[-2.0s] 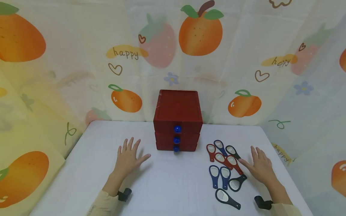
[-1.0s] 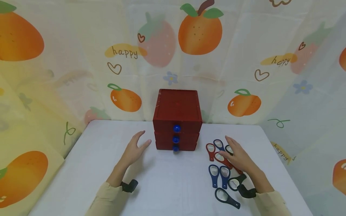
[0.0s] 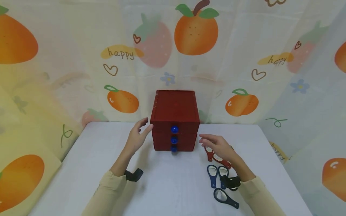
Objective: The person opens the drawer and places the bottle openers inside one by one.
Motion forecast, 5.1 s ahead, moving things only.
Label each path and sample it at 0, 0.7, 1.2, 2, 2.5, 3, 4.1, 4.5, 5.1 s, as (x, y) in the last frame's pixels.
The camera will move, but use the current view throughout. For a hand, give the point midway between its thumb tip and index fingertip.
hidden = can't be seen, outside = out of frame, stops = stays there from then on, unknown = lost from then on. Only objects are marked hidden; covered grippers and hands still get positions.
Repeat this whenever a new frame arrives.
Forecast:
red drawer with blue knob: (175, 127) (175, 127) (175, 127) (174, 135) (174, 141) (176, 143) stops
right hand: (197, 138) (175, 134) (171, 131) (171, 147) (169, 158) (171, 162) (192, 174) (211, 158) (228, 152)

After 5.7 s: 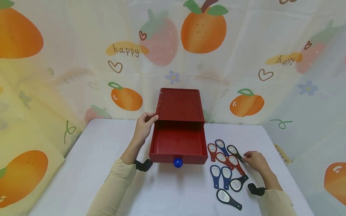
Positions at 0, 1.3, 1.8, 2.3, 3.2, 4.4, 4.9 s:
black bottle opener: (235, 153) (236, 152) (237, 145) (234, 135) (223, 119) (182, 121) (169, 132)
right hand: (240, 157) (238, 158) (239, 153) (236, 143) (227, 126) (189, 127) (176, 136)

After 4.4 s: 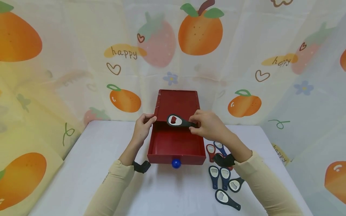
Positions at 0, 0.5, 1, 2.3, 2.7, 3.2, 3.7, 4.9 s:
black bottle opener: (180, 122) (167, 133) (166, 144) (166, 149) stops
right hand: (187, 128) (174, 136) (172, 146) (192, 132) (212, 131) (227, 141) (233, 155) (236, 172)

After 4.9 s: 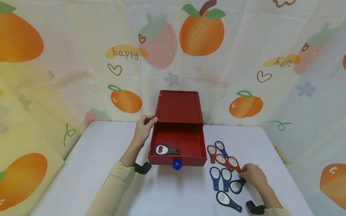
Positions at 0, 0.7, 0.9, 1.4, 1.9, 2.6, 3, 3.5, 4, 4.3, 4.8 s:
red bottle opener: (235, 165) (236, 164) (236, 162) (235, 154) (233, 141) (214, 123) (208, 116) (195, 117) (181, 124) (175, 130) (172, 139)
right hand: (237, 174) (237, 173) (238, 170) (238, 161) (234, 149) (218, 131) (211, 125) (201, 124) (187, 131) (182, 136) (176, 143)

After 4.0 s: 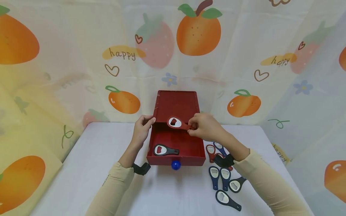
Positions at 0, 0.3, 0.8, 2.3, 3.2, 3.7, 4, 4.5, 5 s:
red bottle opener: (179, 124) (173, 130) (170, 139) stops
right hand: (185, 131) (180, 136) (175, 143) (202, 131) (217, 136) (218, 144) (219, 147) (220, 151) (221, 153)

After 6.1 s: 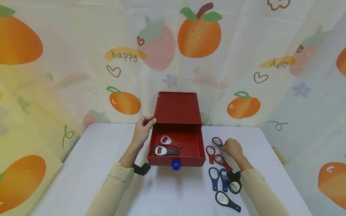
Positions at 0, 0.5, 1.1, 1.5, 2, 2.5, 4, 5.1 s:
blue bottle opener: (219, 143) (220, 134) (219, 123) (218, 119) (216, 115) (214, 114) (195, 121) (184, 133)
right hand: (219, 149) (220, 141) (220, 130) (218, 126) (217, 122) (215, 121) (198, 129) (187, 139)

